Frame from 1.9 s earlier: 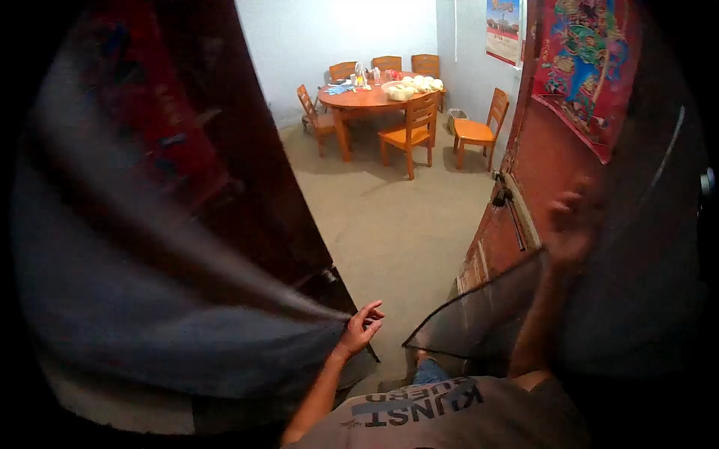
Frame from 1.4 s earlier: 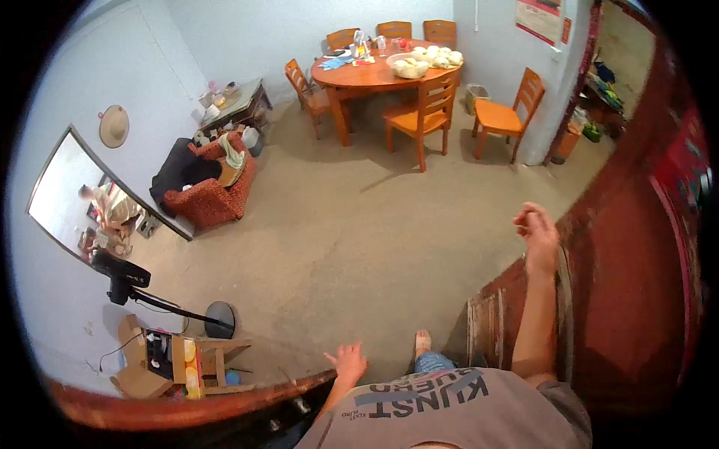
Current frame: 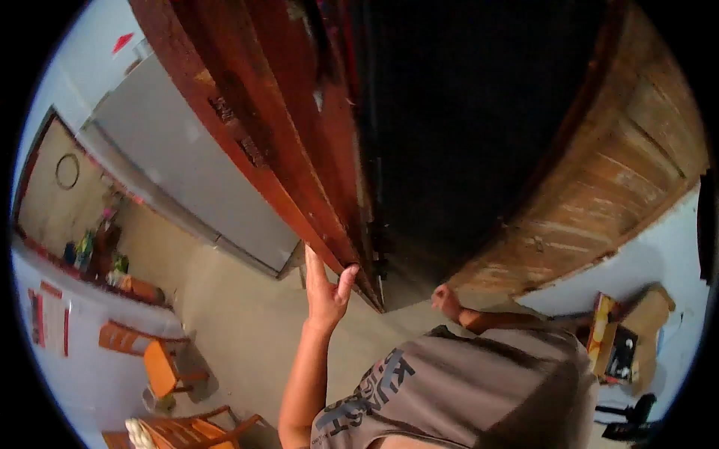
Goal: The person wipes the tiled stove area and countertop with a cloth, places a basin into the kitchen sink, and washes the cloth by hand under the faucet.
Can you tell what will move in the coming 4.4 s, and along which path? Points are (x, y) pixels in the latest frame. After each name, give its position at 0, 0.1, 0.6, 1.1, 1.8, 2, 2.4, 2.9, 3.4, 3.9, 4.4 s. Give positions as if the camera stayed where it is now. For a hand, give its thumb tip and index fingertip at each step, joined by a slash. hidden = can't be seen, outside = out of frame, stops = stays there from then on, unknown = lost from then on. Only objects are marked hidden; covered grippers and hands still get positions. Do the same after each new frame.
wooden door leaf with red front: (286, 135) (295, 119) (422, 106) (441, 131) (441, 131) (441, 131) (441, 131) (441, 131) (441, 131) hidden hidden
wooden door leaf with chalk writing: (590, 191) (594, 183) (559, 198) (558, 189) (558, 189) (558, 189) hidden hidden hidden hidden hidden
left hand: (361, 286)/(331, 254) (399, 249)/(374, 211) (514, 196)/(496, 156) (453, 266)/(452, 246) (387, 412)/(381, 410) (380, 410)/(376, 408) (336, 384)/(332, 380) (274, 414)/(276, 416) (201, 378)/(206, 380) (127, 308)/(128, 308) (124, 283)/(127, 283)
right hand: (437, 301)/(435, 301) (473, 271)/(470, 271) (492, 240)/(494, 235) (504, 211)/(499, 214) (511, 165)/(505, 162) (514, 158)/(509, 160) (420, 232)/(420, 236) (252, 291)/(252, 294) (175, 295)/(178, 298) (185, 254)/(188, 254) (144, 233)/(145, 233)

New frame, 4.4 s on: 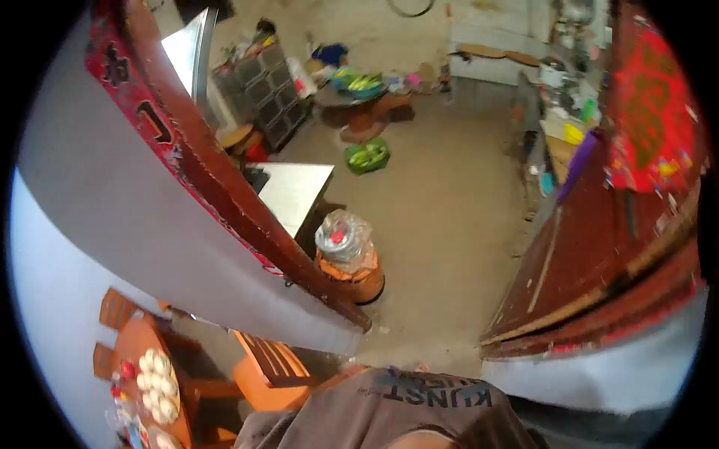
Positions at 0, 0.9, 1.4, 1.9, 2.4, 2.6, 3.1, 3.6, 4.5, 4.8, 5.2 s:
straw pot brush: hidden (564, 160) (564, 160) (564, 160) (570, 163) (572, 166) (562, 175) (563, 171) (585, 108) (586, 98) (594, 88)
yellow plastic basin: (574, 134) (574, 134) (574, 134) (574, 134) (574, 134) (574, 134) (568, 131) (562, 118) stops
left hand: (371, 365)/(373, 362) (406, 165)/(405, 168) (431, 127)/(429, 131) (456, 111)/(456, 115) (527, 108)/(530, 111) (545, 112)/(550, 114) (558, 126)/(560, 126) (553, 117)/(555, 119) (574, 101)/(581, 102) (584, 83)/(588, 83) (596, 69)/(598, 71)
right hand: (476, 369)/(476, 373) (484, 264)/(484, 264) (505, 160)/(505, 164) (526, 133)/(526, 137) (558, 152)/(564, 161) (557, 155)/(567, 162) (549, 162)/(553, 168) (550, 157)/(556, 163) (574, 94)/(585, 103) (580, 86)/(587, 91) (593, 73)/(596, 75)

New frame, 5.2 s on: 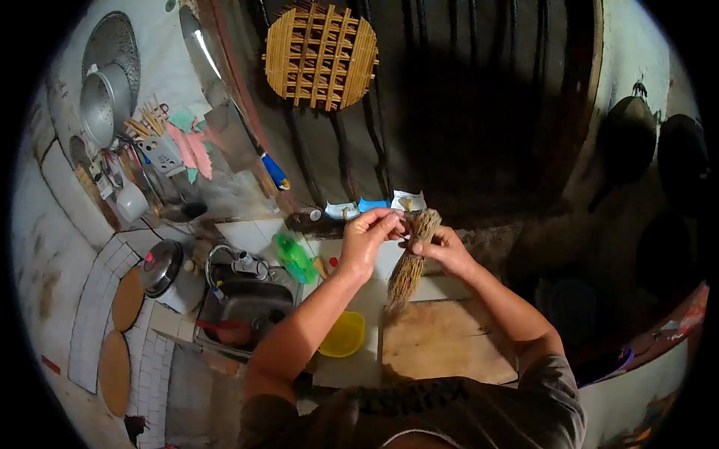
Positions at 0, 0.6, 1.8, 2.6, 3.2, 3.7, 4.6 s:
straw pot brush: (411, 258) (393, 115) hidden (404, 149) (404, 149) (404, 149) hidden
wooden cutting board: (447, 342) (447, 342) (443, 351) (457, 314) (447, 263) (446, 259) (418, 262)
left hand: (395, 215)/(400, 213) (374, 207)/(374, 192) (380, 388)/(379, 380) (385, 326)/(384, 321) (384, 253)/(383, 256) (380, 238)/(375, 243) (378, 330)/(377, 321)
right hand: (414, 245)/(406, 230) (407, 44)/(402, 50) (508, 383)/(510, 384) (514, 313)/(512, 312) (524, 249)/(535, 242) (520, 243)/(531, 240) (484, 270)/(481, 266)

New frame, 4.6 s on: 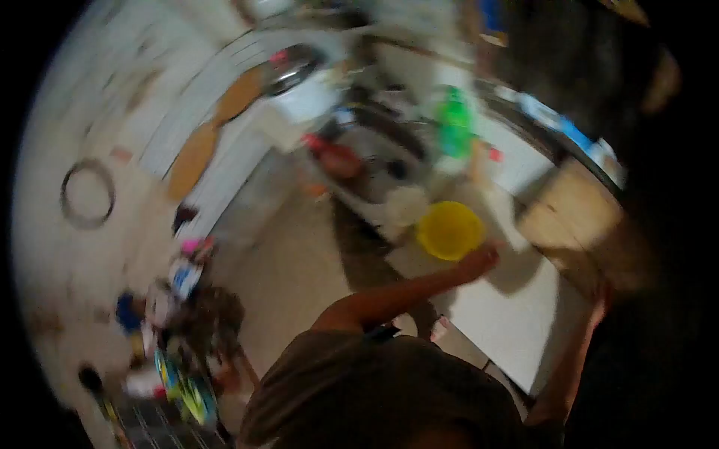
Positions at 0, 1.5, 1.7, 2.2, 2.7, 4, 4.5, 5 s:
dark cleaning cloth: (184, 217) (184, 217) (184, 217) (191, 217) (204, 209) (227, 161) (242, 129) (243, 85)
left hand: (495, 258)/(500, 247) (195, 245)/(194, 243) (192, 235)/(188, 233) (191, 221)/(188, 215) (196, 204)/(203, 196) (214, 151)/(220, 149) (228, 116)/(235, 116) (241, 80)/(242, 77)
right hand: (607, 288)/(607, 280) (256, 229)/(259, 233) (236, 216)/(241, 218) (233, 231)/(238, 234) (199, 203)/(208, 200) (231, 160)/(240, 156) (246, 126)/(253, 125) (244, 88)/(247, 88)

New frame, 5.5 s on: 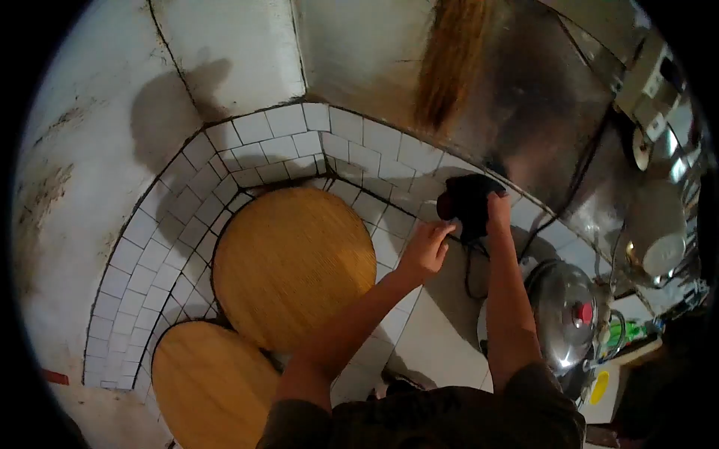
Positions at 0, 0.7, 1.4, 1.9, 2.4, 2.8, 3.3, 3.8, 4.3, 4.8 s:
dark cleaning cloth: (470, 204) (321, 131) (442, 235) (409, 221) (342, 186) (315, 162) (249, 150) (215, 157) (180, 190) (143, 273)
left hand: (444, 242)/(453, 223) (335, 145)/(320, 124) (443, 257)/(443, 235) (401, 213)/(392, 202) (349, 205)/(339, 194) (304, 246)/(299, 230) (249, 197)/(243, 180) (219, 165)/(212, 162) (171, 206)/(170, 205) (135, 289)/(134, 289)
right hand: (488, 188)/(484, 185) (329, 116)/(328, 124) (467, 225)/(464, 233) (415, 206)/(419, 217) (340, 174)/(348, 179) (321, 149)/(322, 153) (245, 130)/(249, 135) (209, 138)/(212, 142) (167, 174)/(169, 179) (133, 265)/(136, 272)

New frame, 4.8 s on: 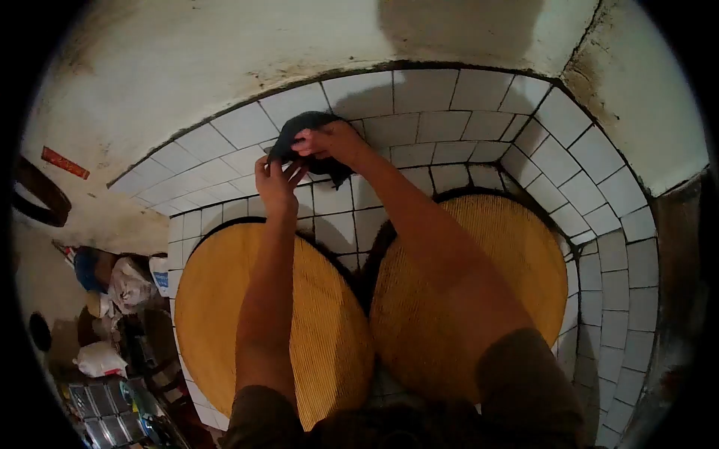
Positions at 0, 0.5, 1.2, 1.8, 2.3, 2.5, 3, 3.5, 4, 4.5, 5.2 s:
dark cleaning cloth: (312, 146) (441, 160) (336, 218) (344, 272) (370, 442) outside outside outside outside outside outside
left hand: (280, 154)/(276, 150) (418, 167)/(415, 162) (222, 368)/(216, 359) (252, 422)/(237, 417) (240, 415)/(228, 410) (268, 434)/(262, 423) outside outside outside outside outside
right hand: (310, 128)/(302, 136) (450, 152)/(454, 150) (331, 239)/(317, 224) (356, 273)/(366, 240) (387, 447)/(383, 426) outside outside outside outside outside outside

